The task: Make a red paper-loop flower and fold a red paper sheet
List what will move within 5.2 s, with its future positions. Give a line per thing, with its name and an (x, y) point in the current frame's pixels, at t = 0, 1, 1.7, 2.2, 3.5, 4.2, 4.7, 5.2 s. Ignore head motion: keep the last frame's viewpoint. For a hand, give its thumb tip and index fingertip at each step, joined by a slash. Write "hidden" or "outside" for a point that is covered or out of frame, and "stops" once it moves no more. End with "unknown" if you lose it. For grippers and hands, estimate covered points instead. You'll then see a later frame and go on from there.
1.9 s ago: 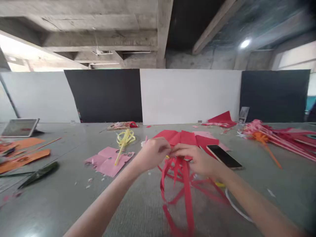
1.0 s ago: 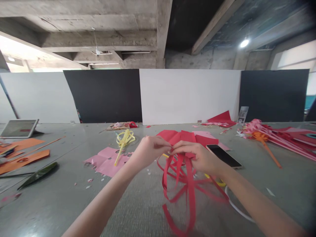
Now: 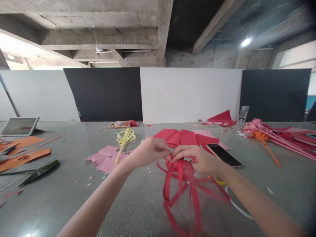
red paper-loop flower: (184, 186) (184, 186) (184, 183) (184, 183) (188, 177) (188, 177) (188, 178) (187, 180)
left hand: (169, 153)/(174, 159) (170, 154)/(175, 155) (171, 151)/(174, 155) (170, 151)/(171, 156) (173, 145)/(179, 146) (174, 146)/(179, 149) (175, 147)/(179, 147) (174, 148)/(176, 153)
right hand: (182, 164)/(170, 165) (182, 163)/(171, 163) (185, 161)/(171, 161) (183, 162)/(175, 160) (182, 152)/(175, 147) (182, 150)/(174, 149) (181, 151)/(174, 150) (183, 155)/(172, 152)

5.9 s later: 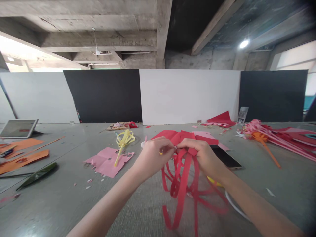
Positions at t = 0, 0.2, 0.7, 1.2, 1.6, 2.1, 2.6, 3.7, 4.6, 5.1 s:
left hand: (172, 150)/(177, 154) (172, 152)/(174, 157) (172, 154)/(171, 160) (172, 158)/(173, 164) (172, 159)/(173, 166) (171, 153)/(180, 154) (172, 152)/(181, 153) (175, 152)/(176, 153) (175, 149)/(177, 153) (175, 151)/(177, 155)
right hand: (182, 153)/(174, 150) (181, 155)/(177, 158) (182, 156)/(176, 161) (181, 160)/(176, 165) (182, 161)/(175, 165) (185, 159)/(174, 158) (186, 161)/(177, 158) (183, 159)/(173, 157) (180, 153)/(178, 155) (180, 155)/(179, 156)

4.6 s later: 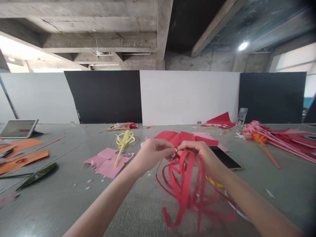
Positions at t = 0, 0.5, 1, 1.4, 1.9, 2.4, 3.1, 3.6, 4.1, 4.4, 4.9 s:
left hand: (176, 150)/(177, 154) (175, 152)/(177, 156) (174, 148)/(180, 152) (172, 150)/(178, 156) (172, 149)/(176, 155) (176, 149)/(179, 146) (175, 149)/(178, 154) stops
right hand: (180, 154)/(178, 156) (180, 155)/(179, 156) (183, 151)/(180, 152) (183, 155)/(180, 156) (181, 152)/(180, 154) (184, 150)/(182, 153) (180, 152)/(178, 155) (182, 155)/(179, 155) (183, 156)/(186, 159) (182, 157)/(180, 159) (181, 155)/(184, 160)

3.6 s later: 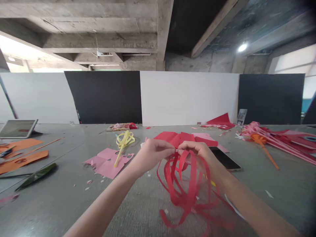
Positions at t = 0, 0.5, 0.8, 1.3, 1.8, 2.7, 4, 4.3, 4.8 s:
red paper-loop flower: (189, 184) (188, 185) (188, 186) (188, 186) (188, 186) (189, 185) (187, 186) (186, 188) (201, 169)
left hand: (175, 150)/(178, 155) (173, 153)/(177, 156) (173, 153)/(177, 156) (174, 152)/(177, 155) (174, 151)/(176, 156) (173, 150)/(178, 155) (152, 140)/(153, 130) (174, 153)/(177, 154) (149, 125)/(149, 126)
right hand: (182, 155)/(179, 156) (183, 156)/(186, 160) (182, 158)/(181, 160) (181, 156)/(184, 160) (182, 155)/(182, 159) (182, 155)/(177, 155) (183, 153)/(183, 158) (181, 157)/(178, 160) (204, 130)/(202, 128)

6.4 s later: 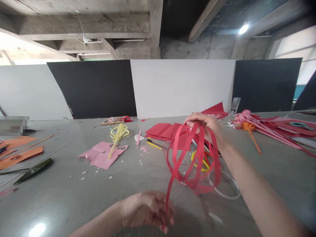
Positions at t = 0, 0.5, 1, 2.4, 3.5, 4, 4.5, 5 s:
red paper-loop flower: (193, 158) (192, 158) (192, 158) (192, 159) (191, 159) (190, 161) (188, 162) (186, 162)
left hand: (159, 216)/(173, 215) (177, 210)/(177, 204) (177, 215)/(179, 197) (182, 206)/(176, 197) (180, 195)/(176, 192) (184, 231)/(193, 233) (176, 188)/(180, 192) (177, 186)/(180, 188)
right hand: (187, 123)/(184, 124) (187, 123)/(184, 125) (186, 124)/(184, 126) (187, 125)/(183, 126) (189, 128)/(182, 126) (183, 128)/(179, 130) (181, 131)/(177, 132) (180, 132)/(174, 131)

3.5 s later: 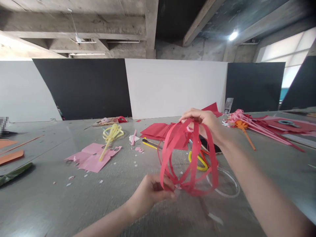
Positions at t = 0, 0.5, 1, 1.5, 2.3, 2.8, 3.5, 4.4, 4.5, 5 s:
red paper-loop flower: (189, 157) (188, 160) (185, 160) (184, 161) (183, 162) (183, 163) (182, 162) (183, 166) stops
left hand: (178, 197)/(174, 194) outside (173, 190)/(178, 194) (174, 187)/(178, 190) (170, 189)/(177, 192) (183, 217)/(182, 214) unknown
right hand: (186, 124)/(179, 122) (179, 124)/(176, 127) (178, 128)/(173, 129) (177, 129)/(170, 128) (178, 131)/(171, 128) (173, 130)/(171, 133) (174, 134)/(168, 134) stops

